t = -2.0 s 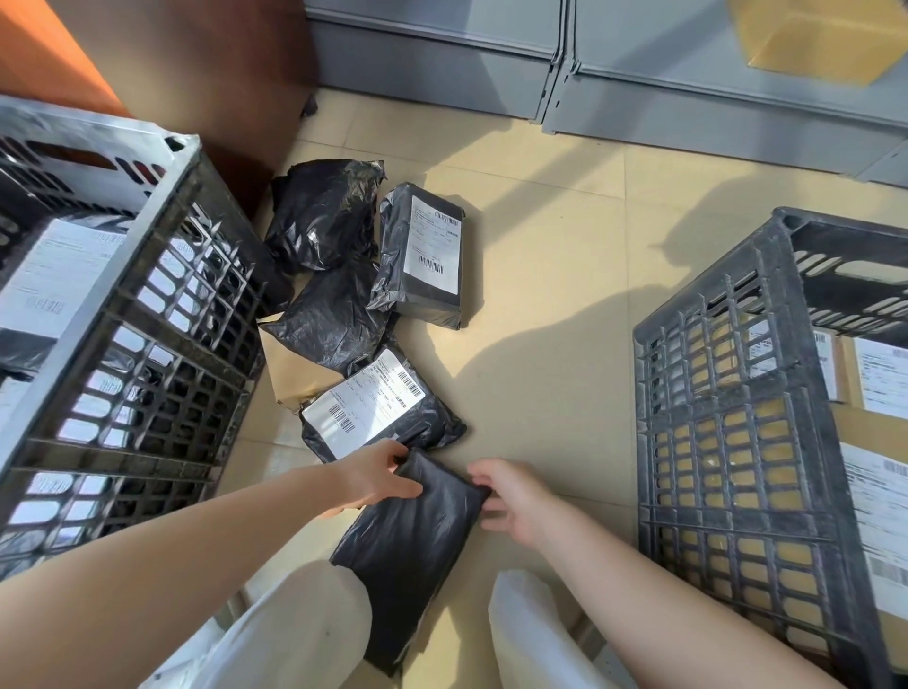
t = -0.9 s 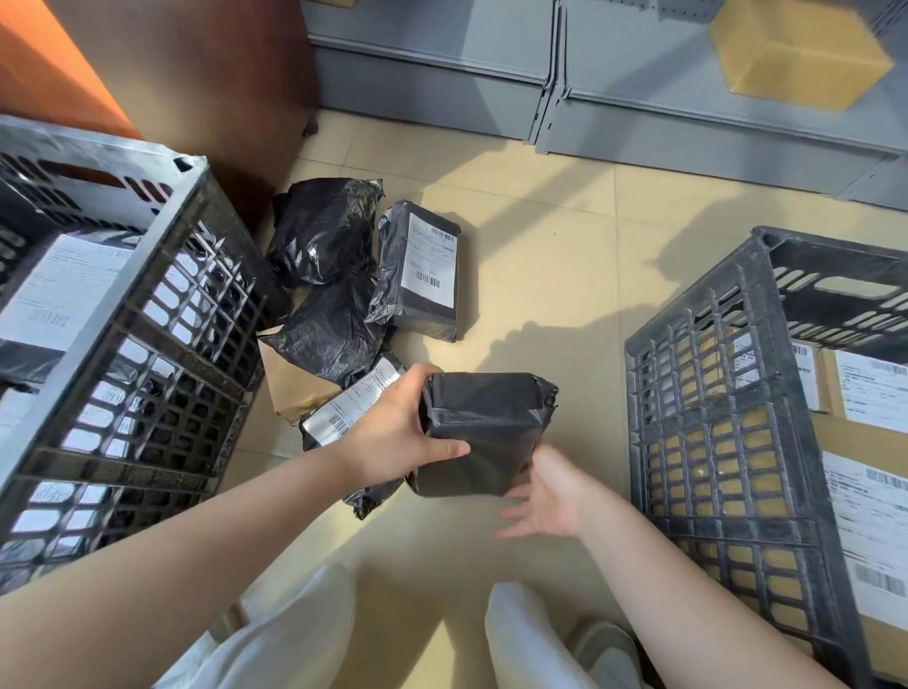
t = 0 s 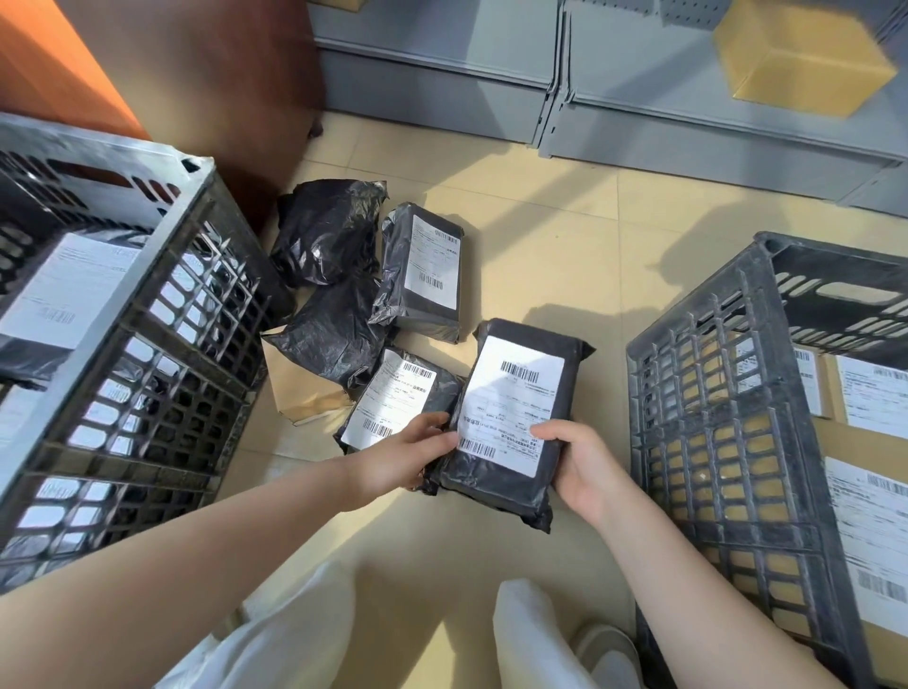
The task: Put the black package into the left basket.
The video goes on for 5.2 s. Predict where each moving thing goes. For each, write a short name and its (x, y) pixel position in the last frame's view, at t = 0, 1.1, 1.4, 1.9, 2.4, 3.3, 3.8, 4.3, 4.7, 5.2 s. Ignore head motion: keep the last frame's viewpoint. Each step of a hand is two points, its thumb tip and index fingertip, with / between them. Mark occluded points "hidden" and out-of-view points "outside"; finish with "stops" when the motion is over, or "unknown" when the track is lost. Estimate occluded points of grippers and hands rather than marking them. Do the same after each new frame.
long black package with white label: (508, 419) (76, 186) (28, 194) outside outside outside outside stops
left hand: (458, 428)/(455, 415) (134, 216)/(91, 221) outside outside outside outside outside outside (4, 240)/outside (275, 261)/(278, 231)
right hand: (527, 435)/(521, 401) (235, 257)/(281, 258) (222, 196)/(238, 192) (50, 159)/(109, 203) (11, 231)/(39, 244) (61, 305)/(49, 260) (34, 349)/(43, 299) (31, 341)/(31, 287) (177, 293)/(190, 230) (434, 314)/(438, 274)

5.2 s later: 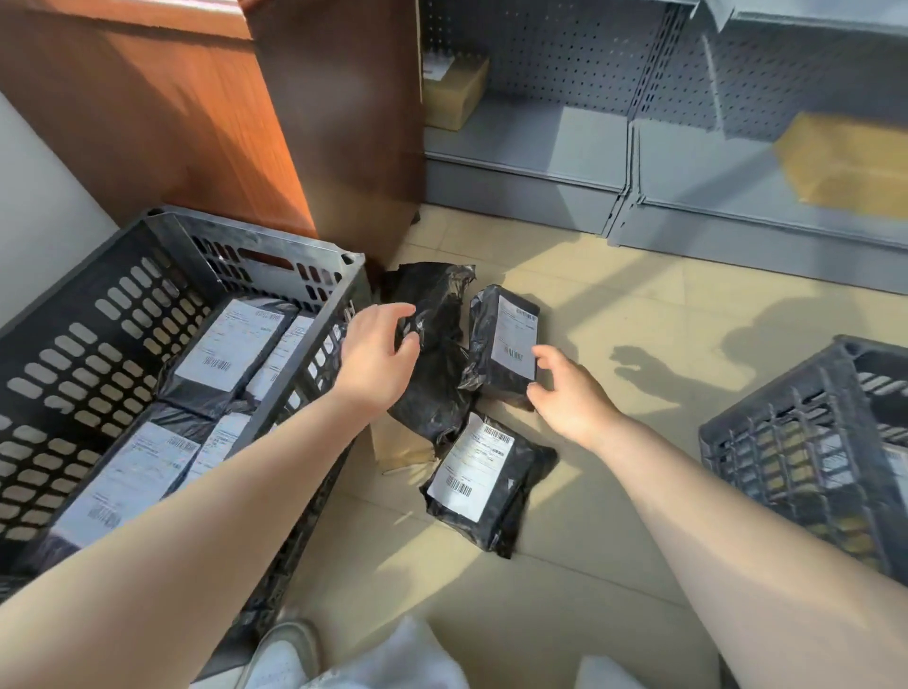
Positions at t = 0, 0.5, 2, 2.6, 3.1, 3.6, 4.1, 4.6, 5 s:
small black package with white label: (485, 476) (493, 472) (514, 466) (495, 370) (376, 311) (205, 284) (236, 345) (280, 333) (291, 346)
left hand: (411, 337)/(412, 313) (435, 473)/(441, 463) (491, 456)/(492, 460) (465, 387)/(463, 381) (350, 325)/(361, 322) (179, 303)/(189, 299) (217, 357)/(222, 355) (279, 348)/(280, 349) (290, 360)/(276, 360)
right hand: (532, 388)/(534, 353) (544, 451)/(547, 443) (546, 468)/(535, 465) (536, 389)/(525, 365) (428, 316)/(426, 314) (315, 321)/(316, 300) (291, 368)/(292, 330) stops

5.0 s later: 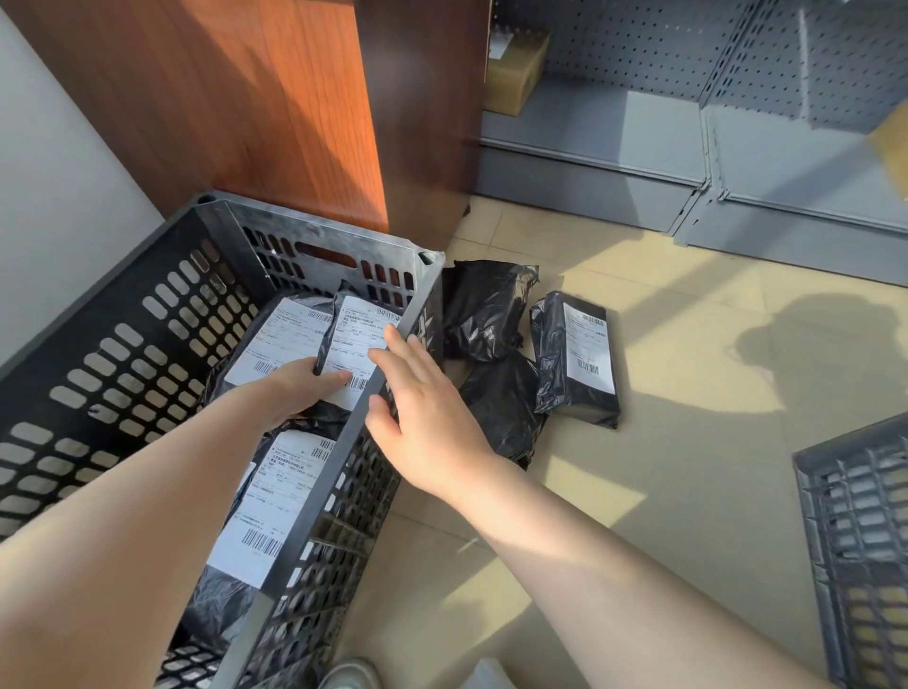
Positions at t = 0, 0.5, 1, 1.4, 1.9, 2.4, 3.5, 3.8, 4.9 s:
small black package with white label: (355, 355) (367, 334) (366, 334) (344, 344) stops
crinkled black package with white label: (502, 405) (502, 405) (502, 405) (502, 405) (502, 405) (502, 405) (558, 424) (578, 415) (563, 427)
left hand: (351, 370)/(332, 368) (345, 366)/(353, 330) (352, 366)/(354, 338) (354, 312)/(344, 296) (486, 303)/(492, 275) (494, 401)/(451, 387) (543, 425)/(537, 425) (531, 374)/(529, 396) (510, 376)/(500, 342)
right hand: (374, 392)/(374, 343) (375, 394)/(373, 344) (390, 398)/(376, 342) (433, 377)/(428, 319) (562, 365)/(572, 318) (579, 440)/(592, 403) (548, 490)/(563, 428) (583, 436)/(593, 419) (583, 415)/(591, 390)

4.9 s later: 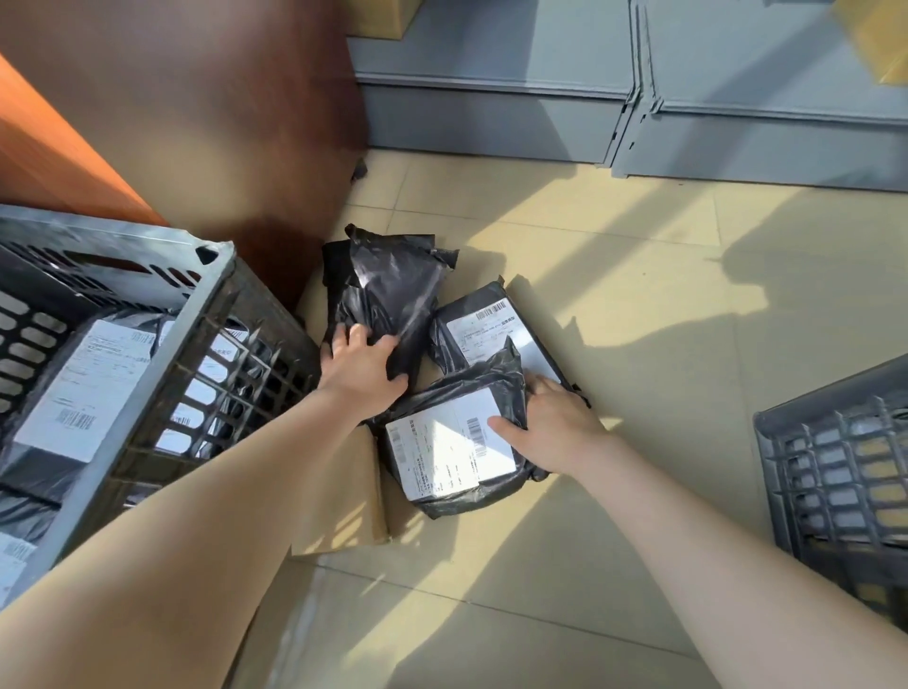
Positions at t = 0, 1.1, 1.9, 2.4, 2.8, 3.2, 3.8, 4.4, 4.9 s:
crinkled black package with white label: (454, 440) (498, 516) outside outside (571, 681) (535, 518) (481, 435) (350, 331) (76, 299)
boxy black package with white label: (494, 341) (520, 404) (536, 568) (540, 612) stops
glossy black plastic package: (390, 298) (397, 440) (409, 658) stops
flat black plastic package: (338, 267) (338, 267) (422, 369) (421, 456) (371, 476) stops
left hand: (406, 375)/(394, 332) (422, 370)/(408, 342) (416, 461)/(413, 402) (415, 547)/(422, 495) (481, 535)/(479, 510) (412, 484)/(419, 487) (488, 494)/(476, 462) (280, 385)/(285, 344) outside
right hand: (489, 415)/(507, 376) (520, 466)/(525, 418) (567, 660)/(559, 600) (581, 639)/(575, 614) (566, 571)/(569, 556) (610, 447)/(600, 453) (497, 516)/(488, 526) (420, 473)/(429, 487) (89, 465)/(182, 404)

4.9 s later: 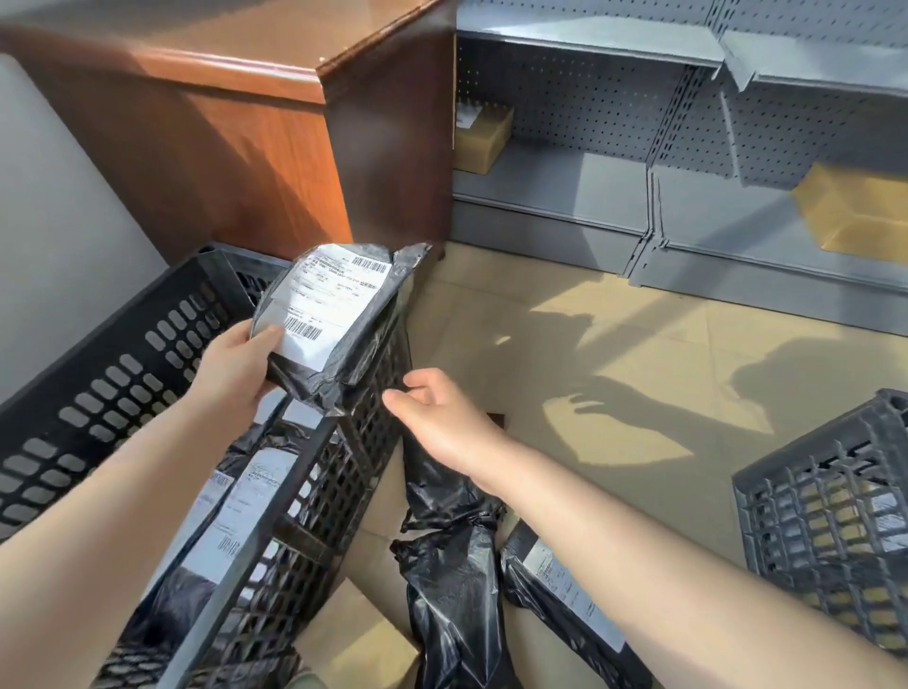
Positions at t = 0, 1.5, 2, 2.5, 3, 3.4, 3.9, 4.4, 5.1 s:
crinkled black package with white label: (333, 313) (254, 375) (259, 364) (249, 373) stops
boxy black package with white label: (575, 604) (575, 604) (575, 604) (575, 604) (575, 604) (575, 604) (583, 585) (583, 596) (585, 550)
left hand: (275, 328)/(285, 329) (277, 406)/(266, 378) (282, 390)/(276, 365) (309, 350)/(303, 318) (417, 362)/(414, 324) (479, 472)/(477, 441) (498, 552)/(500, 523) (503, 563)/(504, 531) (514, 559)/(516, 536)
right hand: (381, 387)/(398, 374) (298, 456)/(307, 414) (299, 454)/(308, 412) (311, 438)/(325, 385) (495, 359)/(521, 323) (594, 480)/(617, 458) (608, 564)/(612, 557) (620, 560)/(622, 567) (622, 562)/(617, 556)

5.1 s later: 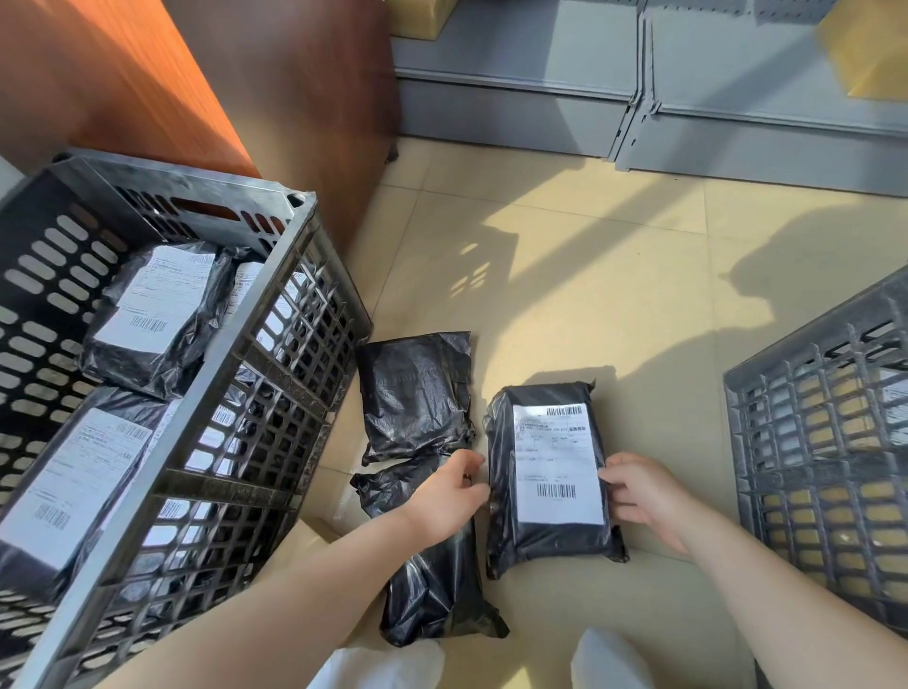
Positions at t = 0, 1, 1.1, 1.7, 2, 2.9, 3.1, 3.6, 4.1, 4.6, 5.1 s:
boxy black package with white label: (553, 472) (496, 344) (486, 334) (250, 237) (98, 261) (128, 476) (136, 477) (125, 480) (129, 490) (121, 496) (121, 496)
left hand: (479, 486)/(483, 461) (462, 389)/(449, 340) (447, 378)/(435, 329) (189, 311)/(185, 258) (40, 338)/(35, 301) (50, 570)/(76, 500) (43, 590)/(82, 509) (128, 444)/(102, 403) (172, 478)/(132, 403) (156, 424)/(133, 387) (237, 310)/(239, 264)
right hand: (599, 478)/(593, 472) (549, 359)/(537, 364) (544, 357)/(527, 362) (388, 337)/(366, 317) (252, 347)/(226, 311) (244, 420)/(184, 354) (245, 420)/(184, 354) (246, 422)/(184, 355) (249, 423)/(185, 355) (232, 408)/(189, 343) (324, 346)/(307, 283)

